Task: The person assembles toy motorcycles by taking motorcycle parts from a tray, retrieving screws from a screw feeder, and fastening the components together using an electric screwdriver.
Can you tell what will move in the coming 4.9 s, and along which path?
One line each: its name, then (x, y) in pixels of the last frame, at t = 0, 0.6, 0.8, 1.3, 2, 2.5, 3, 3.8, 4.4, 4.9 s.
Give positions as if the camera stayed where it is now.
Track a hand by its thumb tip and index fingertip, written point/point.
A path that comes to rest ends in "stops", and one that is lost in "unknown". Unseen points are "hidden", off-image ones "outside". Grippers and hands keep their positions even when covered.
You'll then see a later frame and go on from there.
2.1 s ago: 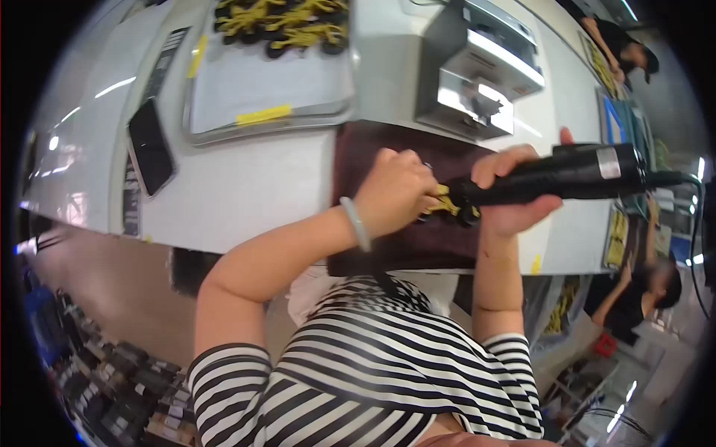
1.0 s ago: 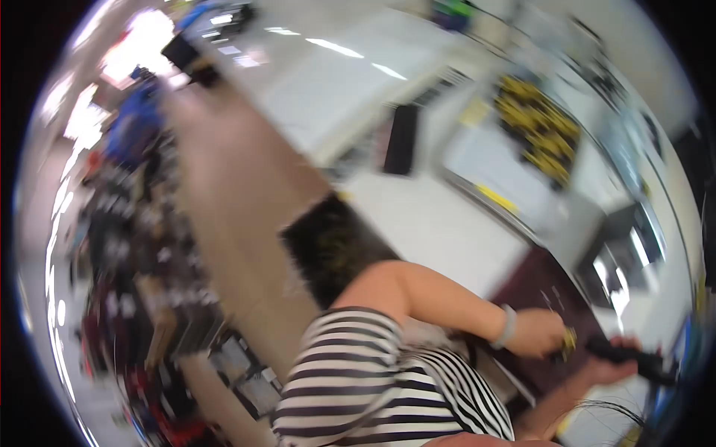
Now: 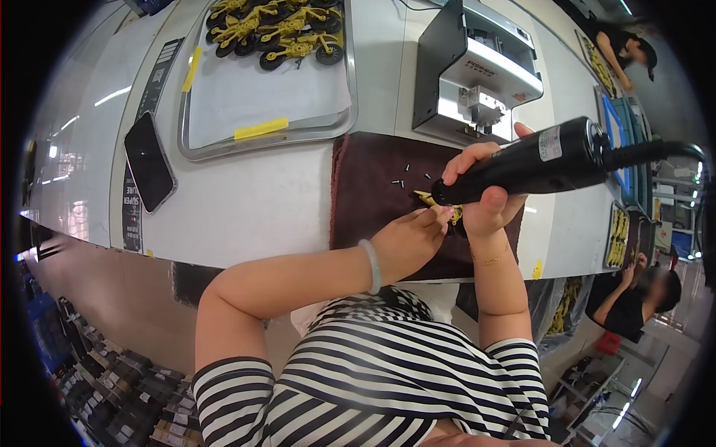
black electric screwdriver: (526, 165) (545, 186) (597, 244) (568, 255) (573, 267) (571, 265) (616, 112) (596, 173) (556, 195) (553, 186)
yellow toy motorcycle: (443, 209) (447, 213) (457, 213) (360, 261) hidden hidden hidden hidden hidden hidden
yellow toy motorcycle: (242, 29) (242, 29) (242, 29) (242, 29) (246, 29) (250, 25) (455, 226) (453, 219) stops
left hand: (431, 244)/(441, 225) (429, 243)/(442, 226) (432, 242)/(448, 228) (336, 276)/(354, 231) (230, 53)/(228, 33) (257, 47)/(247, 13) (440, 243)/(450, 221) (439, 233)/(453, 212) stops
right hand: (495, 195)/(512, 117) (520, 218)/(534, 130) (605, 276)/(620, 207) (573, 267)/(586, 230) (571, 274)/(587, 240) (568, 271)/(585, 238) (611, 110)/(610, 92) (577, 192)/(576, 149) (532, 225)/(541, 154) (529, 219)/(530, 151)

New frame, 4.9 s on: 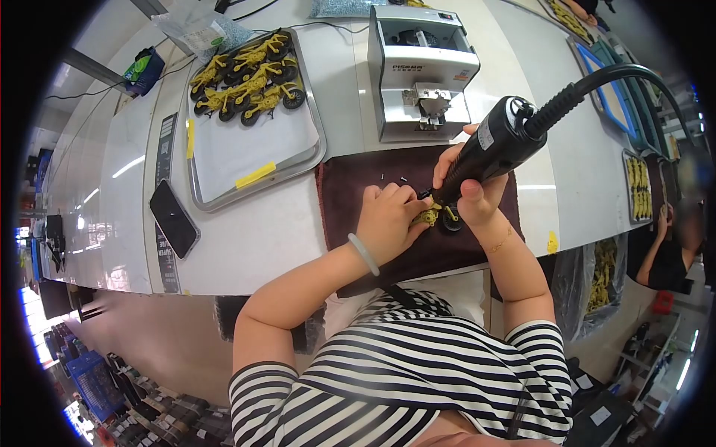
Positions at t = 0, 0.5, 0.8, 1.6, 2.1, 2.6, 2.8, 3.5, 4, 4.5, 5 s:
black electric screwdriver: (492, 149) (520, 21) (489, 36) (541, 200) (529, 199) (518, 32) (494, 32) (510, 193) (493, 205) (470, 178) (512, 41)
yellow toy motorcycle: (430, 215) (438, 210) (439, 210) (445, 209) (445, 207) (446, 212) (442, 211) (422, 208) (419, 209) (431, 209) (446, 210)
right hand: (466, 189)/(465, 124) (497, 29)/(503, 11) (469, 46)/(476, 21) (522, 235)/(529, 153) (507, 233)/(508, 167) (491, 39)/(507, 13) (470, 38)/(480, 12) (496, 232)/(494, 138) (462, 251)/(468, 163) (452, 234)/(474, 163) (484, 46)/(509, 17)

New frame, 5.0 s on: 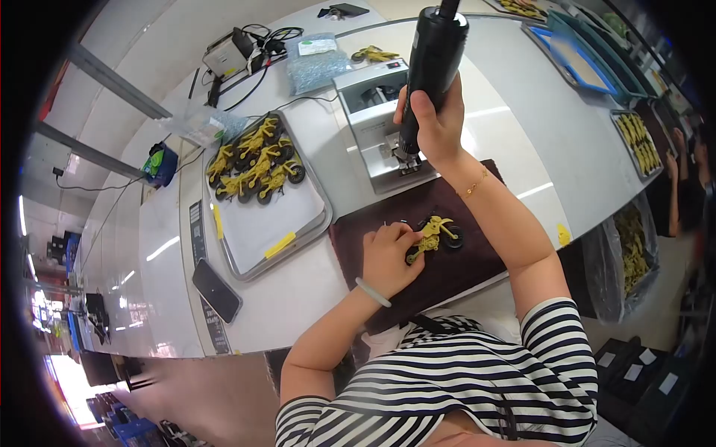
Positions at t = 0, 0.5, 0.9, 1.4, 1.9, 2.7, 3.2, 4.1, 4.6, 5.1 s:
black electric screwdriver: (431, 76) (435, 100) (466, 159) (467, 156) (463, 169) (424, 231) (412, 241) (410, 93) (411, 85) (421, 91)
yellow toy motorcycle: (432, 236) (427, 237) (414, 241) (418, 245) (410, 246) (409, 248) (405, 254) (418, 241) stops
left hand: (418, 257)/(419, 237) (418, 258)/(412, 235) (416, 245)/(404, 227) (415, 246)/(407, 228) (415, 250)/(409, 215) (402, 251)/(402, 241) (403, 248)/(403, 242) (402, 249)/(392, 235) (403, 249)/(387, 237) (403, 250)/(387, 237)
right hand: (408, 93)/(424, 55) (416, 125)/(420, 96) (490, 176)/(461, 104) (468, 188)/(452, 117) (453, 203)/(435, 143) (411, 268)/(412, 190) (408, 285)/(384, 216) (404, 103)/(404, 81) (409, 91)/(405, 76) (413, 99)/(417, 76)

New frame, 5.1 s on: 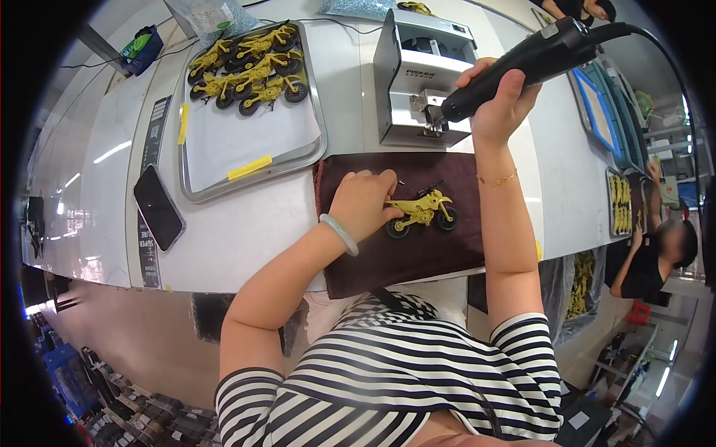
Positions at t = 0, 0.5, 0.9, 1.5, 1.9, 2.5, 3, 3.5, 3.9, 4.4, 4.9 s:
black electric screwdriver: (518, 69) (504, 140) (462, 150) (444, 150) (555, 219) (551, 222) (555, 235) (557, 233) (557, 208) (540, 59) (513, 62)
yellow toy motorcycle: (420, 211) (418, 213) (410, 216) (411, 219) (426, 213) (237, 329) hidden hidden hidden hidden hidden
yellow toy motorcycle: (257, 73) (257, 73) (257, 73) (257, 73) (257, 73) (257, 73) (252, 75) (260, 69) (428, 210) stops
left hand: (397, 214)/(386, 195) (396, 215)/(385, 192) (397, 215)/(386, 191) (396, 211)/(388, 189) (420, 232)/(418, 199) (231, 345)/(220, 327) (248, 88)/(252, 75) (274, 85)/(268, 57) (419, 229)/(425, 208) stops
right hand: (515, 73)/(513, 53) (505, 172)/(489, 93) (443, 194)/(446, 110) (434, 196)/(414, 125) (558, 234)/(571, 188) (552, 236)/(558, 194) (553, 248)/(563, 204) (558, 233)/(569, 214) (566, 199)/(561, 198) (547, 68)/(525, 48) (517, 81)/(501, 31)

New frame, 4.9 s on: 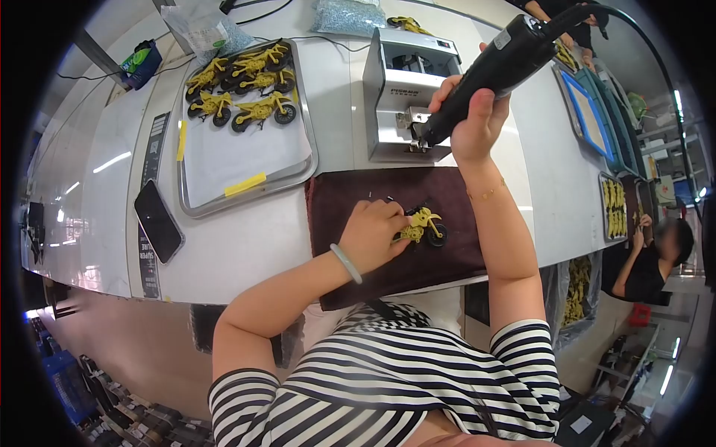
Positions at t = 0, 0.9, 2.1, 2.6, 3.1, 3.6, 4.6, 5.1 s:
black electric screwdriver: (490, 78) (481, 177) (525, 164) (514, 198) (513, 208) (503, 177) (499, 186) (477, 209)
yellow toy motorcycle: (418, 227) (416, 227) (421, 223) (421, 223) (420, 222) (420, 222) (409, 219) (406, 218)
right hand: (491, 97)/(480, 47) (468, 212)/(462, 156) (527, 196)/(512, 126) (505, 235)/(499, 164) (498, 241)/(488, 181) (506, 215)/(479, 148) (497, 223)/(476, 142) (458, 244)/(455, 171)

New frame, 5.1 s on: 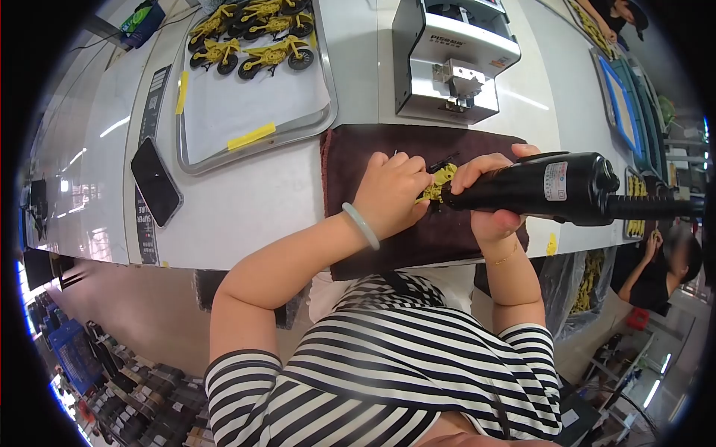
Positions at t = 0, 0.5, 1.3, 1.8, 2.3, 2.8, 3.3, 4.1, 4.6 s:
black electric screwdriver: (531, 188) (531, 183) (552, 43) (513, 110) (491, 104) (582, 91) (554, 43) (502, 187) (485, 225)
left hand: (423, 204)/(428, 187) (423, 205)/(429, 186) (422, 203)/(417, 176) (419, 205)/(414, 167) (420, 205)/(411, 157) (425, 200)/(416, 163) (413, 214)/(420, 170) (407, 211)/(416, 180) (409, 209)/(417, 177)
right hand: (509, 228)/(505, 138) (508, 238)/(503, 124) (562, 53)/(538, 30) (502, 163)/(487, 67) (480, 151)/(452, 81) (573, 121)/(541, 71) (557, 52)/(543, 11) (495, 240)/(500, 116) (456, 244)/(463, 153)

